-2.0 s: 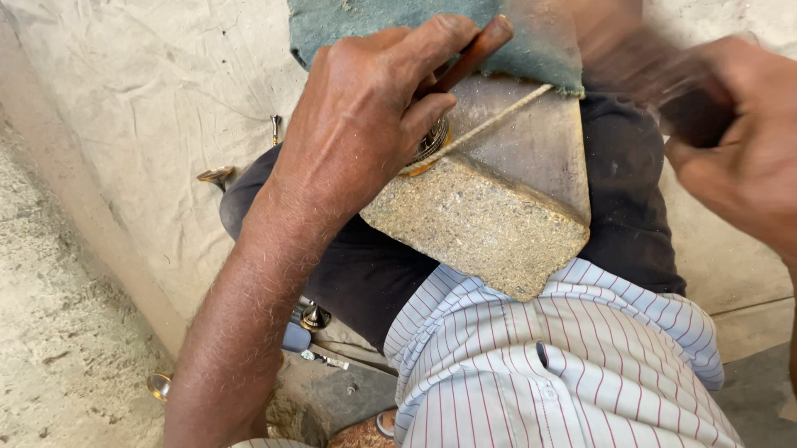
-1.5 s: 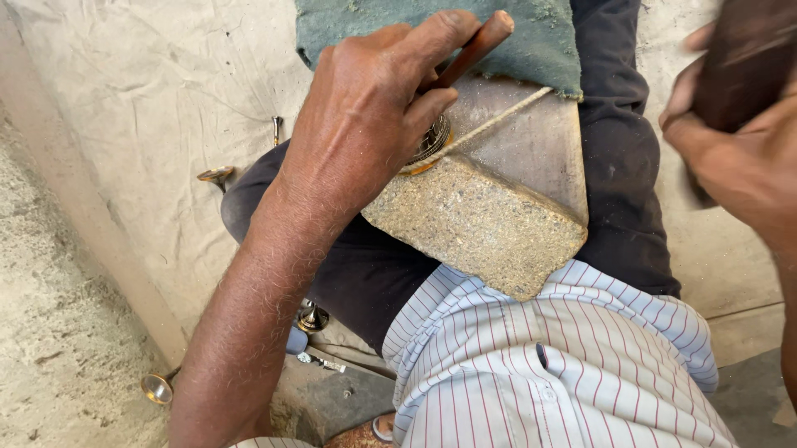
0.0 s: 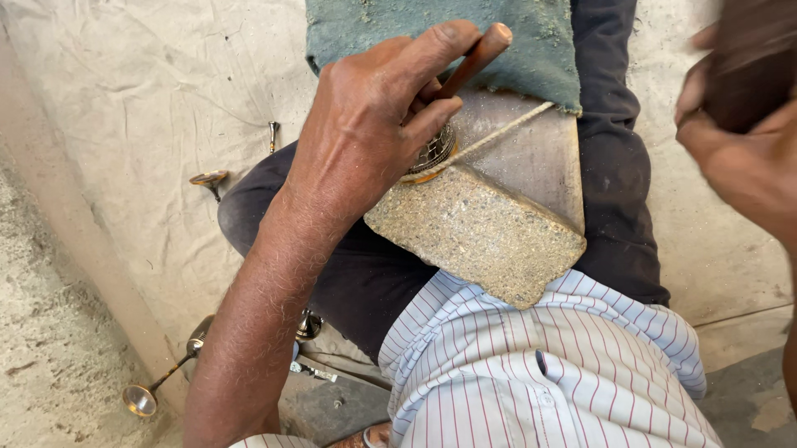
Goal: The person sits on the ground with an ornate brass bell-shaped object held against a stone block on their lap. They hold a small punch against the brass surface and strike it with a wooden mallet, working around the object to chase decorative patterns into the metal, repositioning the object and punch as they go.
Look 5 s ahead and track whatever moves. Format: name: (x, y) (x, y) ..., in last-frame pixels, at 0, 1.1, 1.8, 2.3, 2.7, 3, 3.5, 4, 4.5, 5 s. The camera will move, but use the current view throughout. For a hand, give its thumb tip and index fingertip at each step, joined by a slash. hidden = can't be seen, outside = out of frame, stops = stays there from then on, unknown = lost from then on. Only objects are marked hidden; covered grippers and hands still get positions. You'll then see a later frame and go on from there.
dark wooden mallet: (753, 62) (755, 58) (650, 30) (634, 51) (775, 23) (693, 26) (778, 27) (655, 35) (690, 128) (639, 118)
small brown punch: (473, 62) (391, 74) (418, 87) (417, 98) (422, 82) (424, 83) (431, 81) (430, 74) (468, 78) (473, 80)
left hand: (453, 103)/(465, 32) (427, 104)/(397, 52) (437, 118)/(410, 72) (437, 113)/(407, 72) (437, 110)/(411, 66) (438, 109)/(413, 66) (436, 108)/(416, 64) (450, 110)/(431, 61) (462, 112)/(453, 79) (455, 117)/(463, 72)
right hand: (678, 110)/(702, 56) (694, 117)/(697, 112) (758, 50)/(748, 16) (772, 55)/(749, 34) (775, 39)/(741, 28) (780, 34)/(734, 31) outside/(740, 34) (643, 125)/(656, 69) (626, 199)/(657, 138) (631, 194)/(663, 147)

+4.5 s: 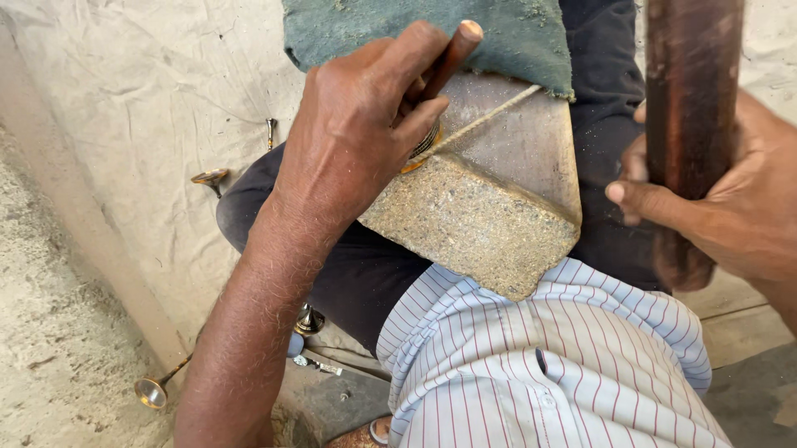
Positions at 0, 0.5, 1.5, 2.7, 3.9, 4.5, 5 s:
dark wooden mallet: (691, 106) (638, 98) (710, 107) (718, 109) (728, 130) (718, 136) (696, 116)
small brown punch: (448, 62) (454, 65) (465, 72) (468, 71) (454, 54) (456, 52) (410, 59)
ornate bell-shaped brass piece: (421, 137) (421, 137) (421, 137) (421, 137) (421, 137) (420, 132) (396, 124)
left hand: (446, 98)/(432, 64) (439, 104)/(442, 56) (449, 107)/(473, 48) (446, 109)/(465, 53) (443, 92)/(455, 19) (445, 88)/(465, 10) (426, 96)/(409, 48)
right hand: (625, 185)/(657, 119) (632, 179)/(664, 128) (618, 173)/(656, 135) (619, 181)/(652, 150) (623, 156)/(646, 143) (652, 108)/(665, 121) (627, 154)/(650, 129)

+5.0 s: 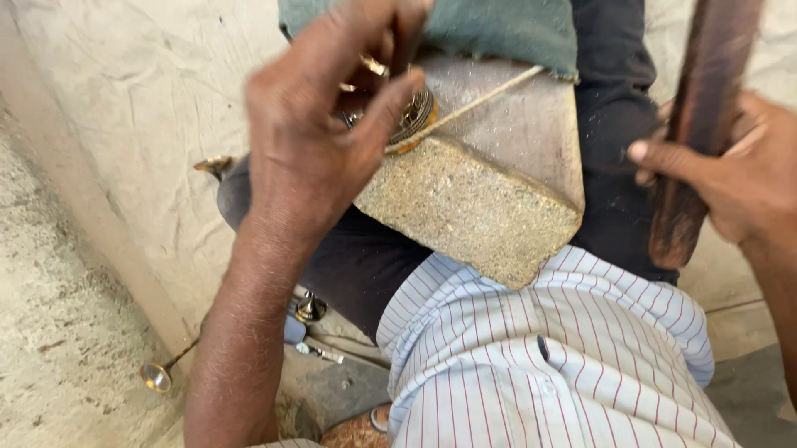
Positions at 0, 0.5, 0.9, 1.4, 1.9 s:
dark wooden mallet: (707, 100) (686, 103) (668, 85) (667, 86) (625, 101)
small brown punch: (406, 37) (428, 80) (437, 76) (441, 71) (450, 70)
ornate bell-shaped brass piece: (394, 106) (382, 87) stops
left hand: (424, 77)/(405, 25) (436, 105)/(419, 64) (431, 106)/(427, 55) (427, 108)/(427, 54) (430, 106)/(434, 56)
right hand: (634, 140)/(659, 114) (622, 207)/(644, 162) (632, 163)/(674, 105) (623, 170)/(661, 123) (610, 182)/(645, 145)

